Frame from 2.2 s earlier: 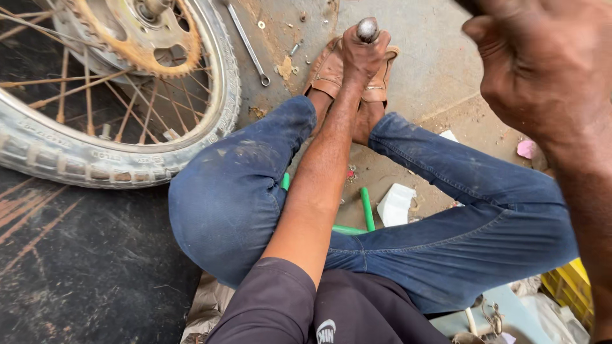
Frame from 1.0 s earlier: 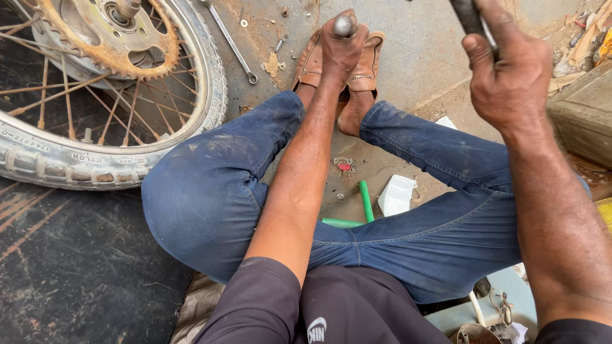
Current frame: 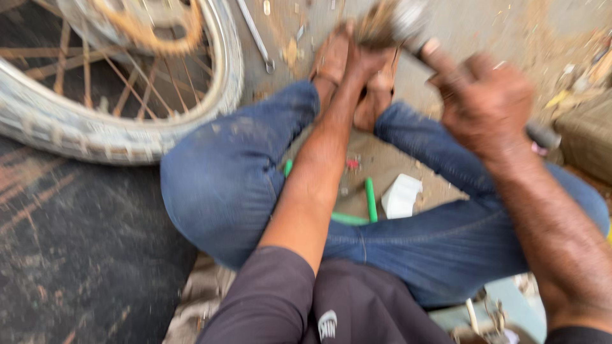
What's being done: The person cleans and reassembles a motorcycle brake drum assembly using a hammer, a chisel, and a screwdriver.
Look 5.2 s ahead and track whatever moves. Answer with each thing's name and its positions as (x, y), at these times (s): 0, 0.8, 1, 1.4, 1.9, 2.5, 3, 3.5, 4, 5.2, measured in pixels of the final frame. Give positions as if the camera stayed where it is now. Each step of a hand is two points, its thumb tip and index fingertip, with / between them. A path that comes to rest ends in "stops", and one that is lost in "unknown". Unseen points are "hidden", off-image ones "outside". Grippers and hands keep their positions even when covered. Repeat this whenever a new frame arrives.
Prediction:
metal-handled hammer: (426, 53) (552, 53) (503, 31) (491, 67) outside stops
steel chisel with blue paint: (357, 38) (347, 33) (393, 73) (403, 20) (405, 47) outside outside (580, 324) (599, 205) outside
round metal brake drum assembly: hidden (390, 47) (390, 47) (416, 83) (451, 130) (500, 197) outside outside outside outside
left hand: (393, 38)/(379, 21) (386, 27)/(375, 17) (407, 55)/(396, 44) (427, 11)/outside (442, 44)/(414, 22) unknown
right hand: (437, 84)/(429, 56) (495, 34)/(501, 37) (467, 39)/(476, 32) (461, 59)/(478, 53) (418, 47)/(427, 37) (557, 232)/(502, 136) outside outside outside outside

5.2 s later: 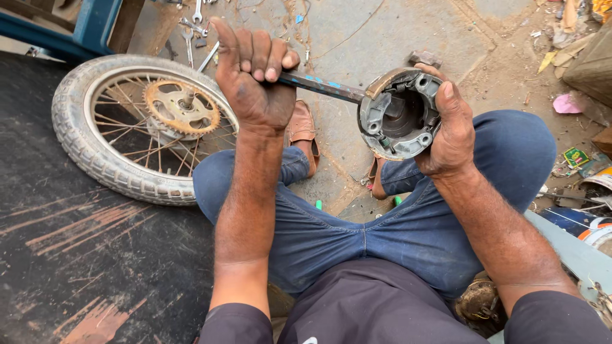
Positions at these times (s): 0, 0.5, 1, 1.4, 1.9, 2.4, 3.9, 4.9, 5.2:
steel chisel with blue paint: (311, 84) (312, 91) (325, 86) (153, 52) (364, 117) (385, 137) (372, 137) stops
round metal brake drum assembly: (402, 113) (402, 118) (416, 105) (544, 85) (448, 105) (431, 112) (404, 118) stops
left hand: (210, 31)/(244, 70) (214, 36)/(246, 77) (235, 47)/(263, 86) (54, 59)/(84, 88) (419, 148)/(383, 62) (440, 168)/(400, 69) (412, 164)/(390, 90) (411, 159)/(387, 99) (410, 159)/(384, 101)
right hand: (450, 85)/(419, 69) (448, 87)/(411, 82) (466, 73)/(421, 72) (587, 77)/(543, 69) (496, 80)/(458, 78) (468, 86)/(424, 87) (396, 144)/(409, 85) (398, 141)/(405, 89) (397, 140)/(404, 88)

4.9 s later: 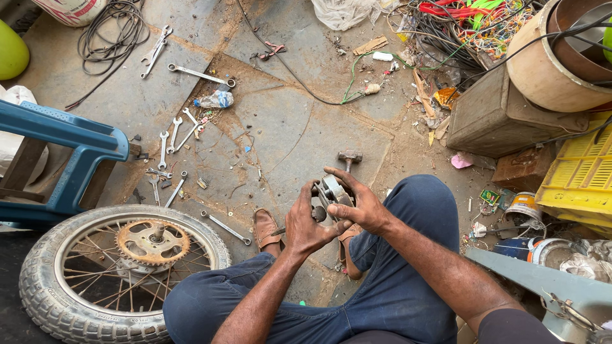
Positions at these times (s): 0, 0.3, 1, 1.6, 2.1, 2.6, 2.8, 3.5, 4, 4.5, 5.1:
steel chisel with blue paint: (314, 216) (314, 215) (318, 213) (316, 211) (316, 211) (312, 208) (306, 205) (318, 221) (310, 207) (289, 205) (309, 202)
round metal brake drum assembly: (333, 196) (333, 195) (331, 196) (330, 195) (330, 194) (326, 193) (322, 191) (314, 185) (293, 166) (308, 184) (325, 194)
left hand: (352, 222)/(319, 181) (351, 222)/(318, 183) (349, 222)/(319, 180) (345, 221)/(318, 183) (344, 221)/(318, 182) (344, 221)/(310, 169) (339, 220)/(309, 170) (288, 205)/(311, 180) (266, 194)/(293, 175) (311, 226)/(275, 159) (340, 237)/(297, 175)
right hand: (332, 211)/(329, 171) (332, 210)/(329, 170) (334, 214)/(329, 169) (336, 213)/(329, 168) (335, 212)/(327, 169) (339, 224)/(332, 156) (356, 212)/(333, 153) (373, 209)/(340, 154) (328, 192)/(325, 181) (314, 184)/(300, 188) (327, 168)/(322, 161)

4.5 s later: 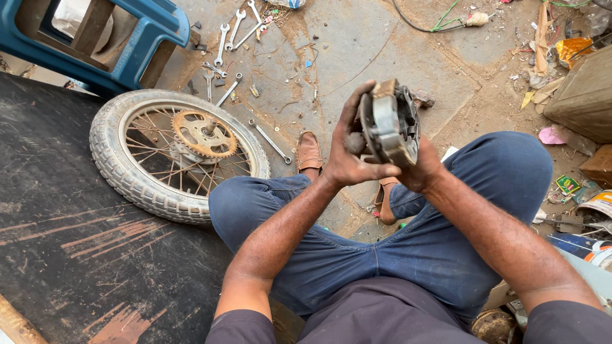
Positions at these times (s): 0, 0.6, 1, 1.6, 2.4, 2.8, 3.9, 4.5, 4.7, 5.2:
steel chisel with blue paint: (356, 143) (379, 145) (432, 115) (384, 146) (355, 159) (359, 161) (335, 164) (341, 186) (371, 167) (374, 154)
round metal brake drum assembly: (390, 124) (407, 140) (345, 74) (335, 73) (324, 92) (322, 92) (293, 76) (279, 72) (291, 77) (307, 79)
left hand: (391, 169)/(367, 84) (415, 190)/(393, 108) (340, 90)/(338, 59) (331, 85)/(308, 52) (296, 83)/(311, 69) (290, 81)/(300, 57) (261, 68)/(264, 50) (230, 68)/(251, 43) (245, 67)/(271, 50) (256, 71)/(308, 55)
right hand: (392, 128)/(372, 128) (415, 113)/(409, 104) (431, 128)/(433, 97) (394, 176)/(390, 140) (360, 185)/(362, 150) (368, 189)/(363, 153) (337, 188)/(342, 153) (354, 213)/(348, 173) (378, 200)/(375, 162) (382, 181)/(377, 143)

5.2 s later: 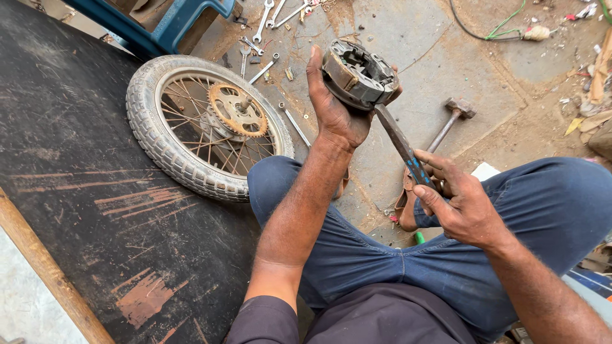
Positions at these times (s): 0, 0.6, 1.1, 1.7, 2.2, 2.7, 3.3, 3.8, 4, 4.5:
steel chisel with blue paint: (413, 162) (410, 156) (424, 163) (451, 165) (445, 148) (468, 137) (449, 142) (427, 125) (469, 196) (497, 109)
round metal brake drum assembly: (360, 75) (365, 77) (364, 75) (383, 76) (384, 80) (373, 87) (376, 89) (383, 81) (384, 79) (395, 97)
left hand: (311, 57)/(364, 49) (326, 66)/(369, 63) (321, 63)/(367, 61) (349, 55)/(362, 61) (362, 62)/(358, 64) (362, 61)/(346, 61) (372, 63)/(358, 63) (374, 69)/(357, 70) (369, 69)/(355, 69) (364, 76)/(398, 82)
right hand: (417, 192)/(418, 152) (412, 185)/(413, 146) (428, 183)/(418, 158) (442, 172)/(441, 158) (455, 176)/(449, 162) (455, 147)/(445, 151) (443, 149)/(441, 151) (440, 160)/(437, 153) (459, 177)/(449, 165) (452, 145)/(467, 133)

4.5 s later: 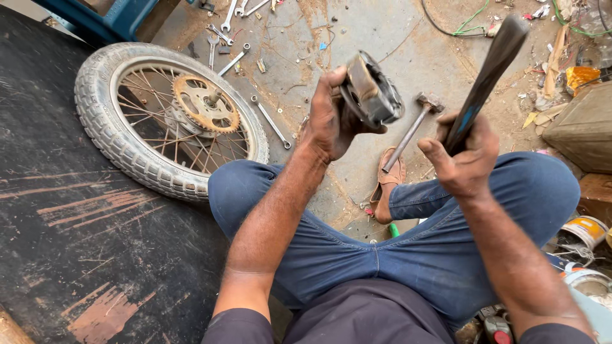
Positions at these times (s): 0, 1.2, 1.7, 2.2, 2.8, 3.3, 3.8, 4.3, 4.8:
steel chisel with blue paint: (473, 103) (494, 126) (493, 117) (511, 127) (471, 130) (455, 148) (448, 115) (457, 107) (461, 109)
round metal brake drum assembly: (371, 91) (387, 116) (405, 140) (411, 147) (409, 155) (405, 160) (399, 137) (400, 127) (401, 118)
left hand: (337, 69)/(374, 74) (347, 87)/(406, 78) (390, 127)/(426, 109) (398, 134)/(428, 117) (394, 123)/(418, 125) (389, 123)/(412, 137) (391, 119)/(404, 103) (408, 134)/(385, 90) (410, 153)/(391, 86)
right hand: (429, 140)/(444, 127) (405, 161)/(453, 140) (417, 145)/(458, 135) (424, 150)/(466, 143) (420, 144)/(450, 126) (418, 148)/(449, 145) (411, 143)/(437, 114) (408, 151)/(426, 140) (410, 149)/(438, 142)

